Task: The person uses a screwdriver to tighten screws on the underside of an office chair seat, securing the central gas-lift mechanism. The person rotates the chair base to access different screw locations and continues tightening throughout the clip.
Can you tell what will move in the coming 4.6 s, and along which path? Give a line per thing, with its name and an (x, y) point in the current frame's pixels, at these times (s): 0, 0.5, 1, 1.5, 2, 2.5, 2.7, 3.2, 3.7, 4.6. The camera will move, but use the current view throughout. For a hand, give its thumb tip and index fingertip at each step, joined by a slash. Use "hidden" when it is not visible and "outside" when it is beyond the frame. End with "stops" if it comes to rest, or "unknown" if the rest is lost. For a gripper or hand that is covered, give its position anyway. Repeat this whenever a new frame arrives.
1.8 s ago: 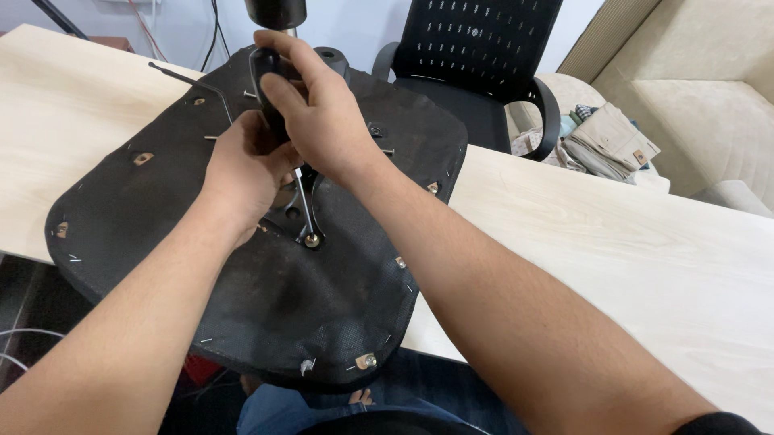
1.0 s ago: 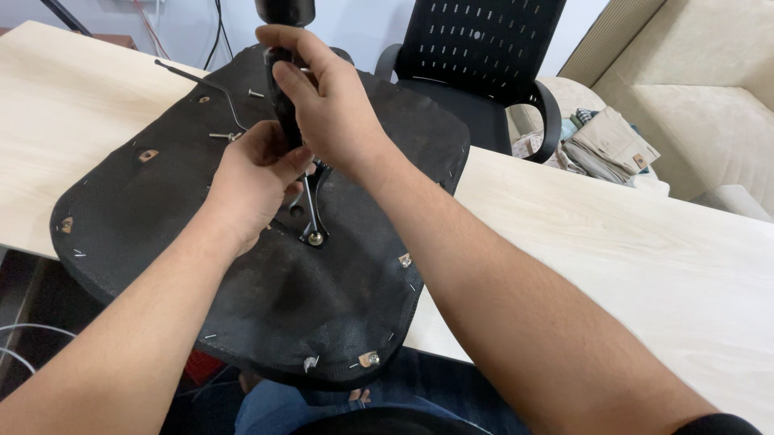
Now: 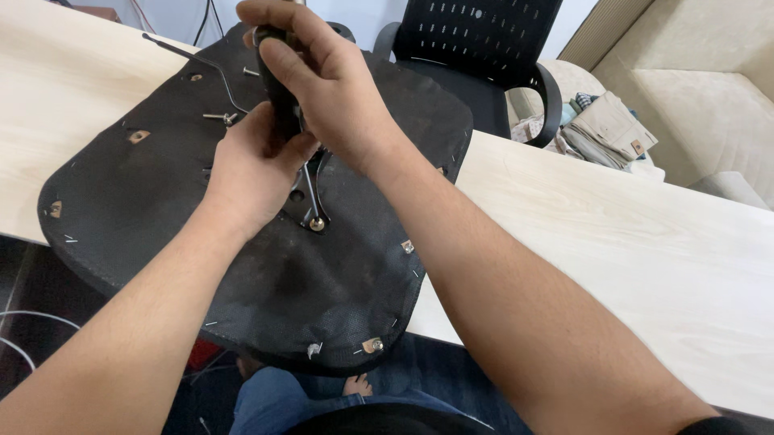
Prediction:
left hand: (319, 136)/(300, 133) (320, 141)/(309, 135) (317, 137)/(317, 137) (313, 130)/(299, 132) (317, 139)/(301, 130) (318, 138)/(298, 134) (325, 146)/(299, 132) (323, 141)/(302, 133) (316, 138)/(300, 121) (312, 145)/(297, 129)
right hand: (261, 44)/(238, 8) (276, 40)/(258, 10) (274, 47)/(262, 6) (284, 44)/(273, 5) (268, 59)/(252, 17) (262, 54)/(252, 13) (261, 60)/(258, 20) (263, 58)/(267, 19) (260, 57)/(261, 13) (255, 65)/(267, 28)

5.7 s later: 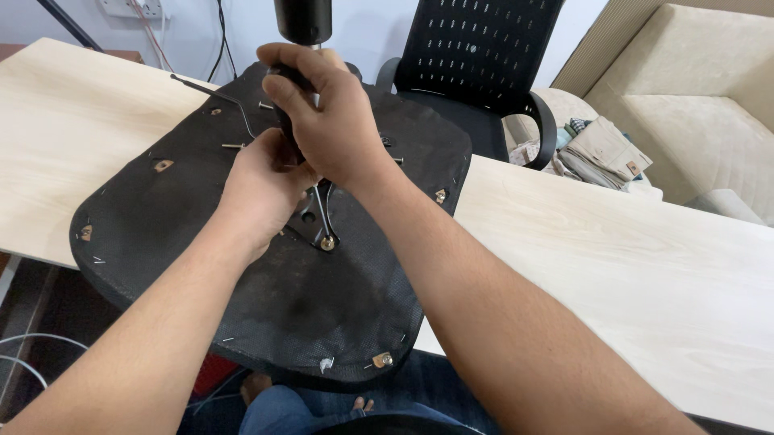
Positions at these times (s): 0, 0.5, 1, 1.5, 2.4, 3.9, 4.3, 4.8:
left hand: (325, 159)/(315, 157) (320, 157)/(314, 148) (328, 156)/(323, 146) (328, 158)/(321, 151) (326, 158)/(321, 140) (323, 152)/(325, 146) (327, 153)/(322, 146) (332, 160)/(310, 155)
right hand: (268, 82)/(263, 54) (272, 87)/(259, 61) (287, 80)/(271, 52) (277, 77)/(263, 41) (260, 102)/(272, 58) (283, 87)/(271, 47) (271, 87)/(271, 41) (282, 89)/(276, 46)

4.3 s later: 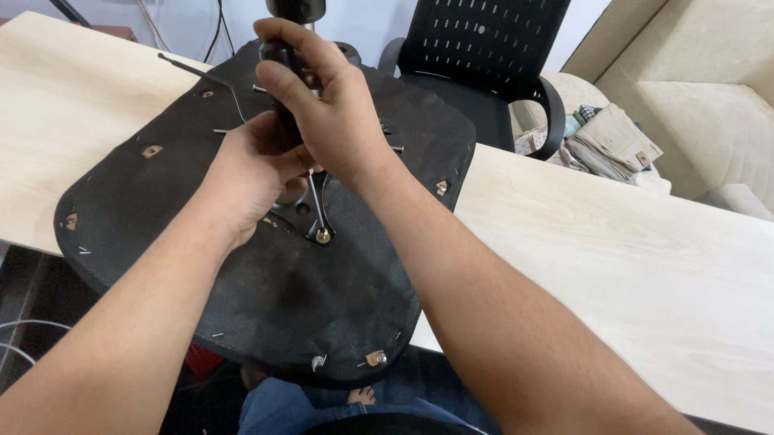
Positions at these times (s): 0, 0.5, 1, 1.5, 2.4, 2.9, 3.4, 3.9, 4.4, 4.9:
black-handled screwdriver: (293, 137) (295, 137) (295, 134) (280, 137) (303, 156) (351, 145) (332, 147) (328, 155) (321, 145) (311, 147)
left hand: (319, 144)/(315, 137) (325, 151)/(302, 145) (317, 146)/(309, 136) (312, 149)/(303, 125) (309, 174)/(314, 145) (322, 243)/(318, 223) (329, 237)/(319, 233) stops
right hand: (257, 72)/(257, 21) (270, 74)/(264, 27) (269, 78)/(274, 27) (243, 96)/(255, 25) (286, 152)/(291, 134) (344, 127)/(378, 69) (331, 139)/(363, 46) (324, 157)/(332, 68) (317, 138)/(326, 46) (307, 146)/(297, 48)

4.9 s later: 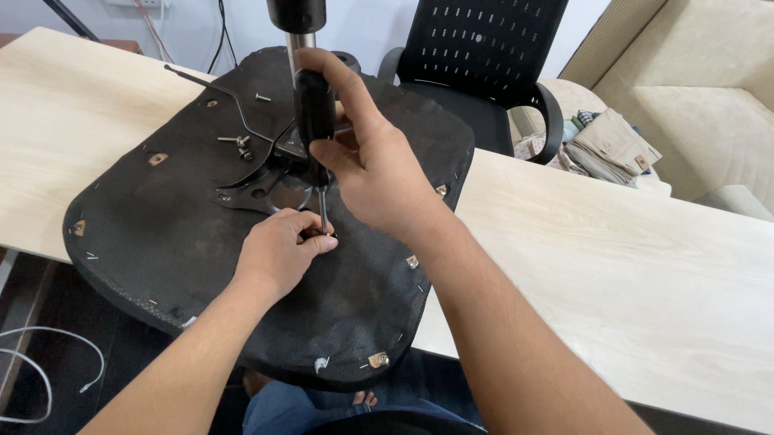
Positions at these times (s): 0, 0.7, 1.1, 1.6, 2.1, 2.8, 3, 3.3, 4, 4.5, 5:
black-handled screwdriver: (318, 150) (302, 149) (283, 152) (292, 149) (294, 150) (288, 149) (287, 149) (289, 152) (291, 155) (285, 156) (289, 148)
left hand: (333, 243)/(327, 236) (333, 243)/(327, 239) (335, 244)/(328, 241) (335, 246)/(329, 242) (340, 247)/(330, 245) (344, 242)/(334, 244) (345, 243)/(332, 245) (337, 254)/(335, 240) (332, 250)/(332, 241) (331, 252)/(330, 244) (330, 235)/(335, 210)
right hand: (314, 149)/(305, 58) (259, 123)/(271, 59) (219, 104)/(228, 49) (239, 77)/(241, 69) (251, 69)/(238, 63) (249, 89)/(237, 65) (262, 76)/(230, 57) (252, 92)/(233, 66) (244, 94)/(226, 58) (227, 106)/(222, 68) (241, 91)/(234, 46)

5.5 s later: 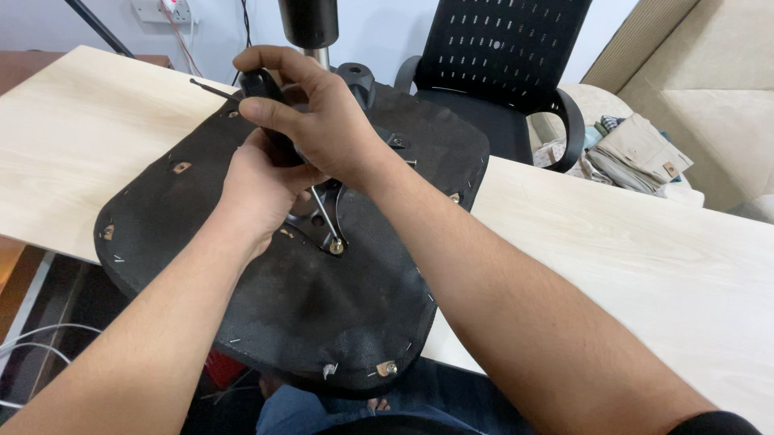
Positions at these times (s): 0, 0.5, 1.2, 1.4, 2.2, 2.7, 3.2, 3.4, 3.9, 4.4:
black-handled screwdriver: (291, 158) (294, 151) (305, 147) (301, 148) (298, 153) (303, 152) (300, 151) (306, 149) (310, 153) (361, 137)
left hand: (328, 166)/(308, 145) (319, 157)/(302, 128) (331, 152)/(303, 130) (325, 148)/(319, 135) (324, 152)/(306, 129) (324, 156)/(300, 141) (320, 157)/(302, 133) (319, 145)/(318, 134) (310, 159)/(307, 138) (316, 238)/(321, 219)
right hand: (241, 114)/(240, 65) (251, 112)/(252, 56) (269, 102)/(272, 50) (272, 92)/(260, 44) (258, 101)/(255, 50) (275, 103)/(286, 65) (280, 107)/(286, 88) (294, 95)/(288, 78) (299, 120)/(296, 97) (374, 88)/(370, 67)

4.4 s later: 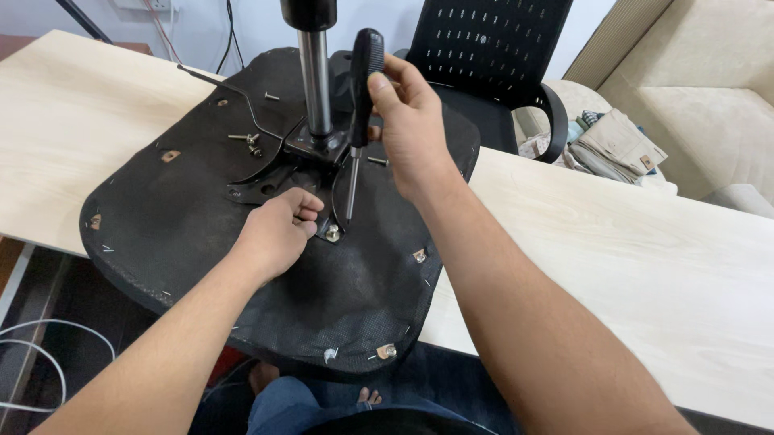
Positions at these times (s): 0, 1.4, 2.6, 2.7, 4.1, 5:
black-handled screwdriver: (359, 123) (368, 250) (365, 264) (365, 264) (371, 268) (372, 270)
left hand: (313, 226)/(317, 208) (328, 231)/(326, 228) (323, 235)/(315, 236) (323, 233)/(324, 221) (328, 233)/(329, 226) (330, 230)/(320, 229)
right hand: (373, 74)/(367, 54) (337, 197)/(351, 209) (328, 226)/(353, 183) (328, 225)/(353, 180) (330, 219)/(344, 192) (332, 220)/(346, 194)

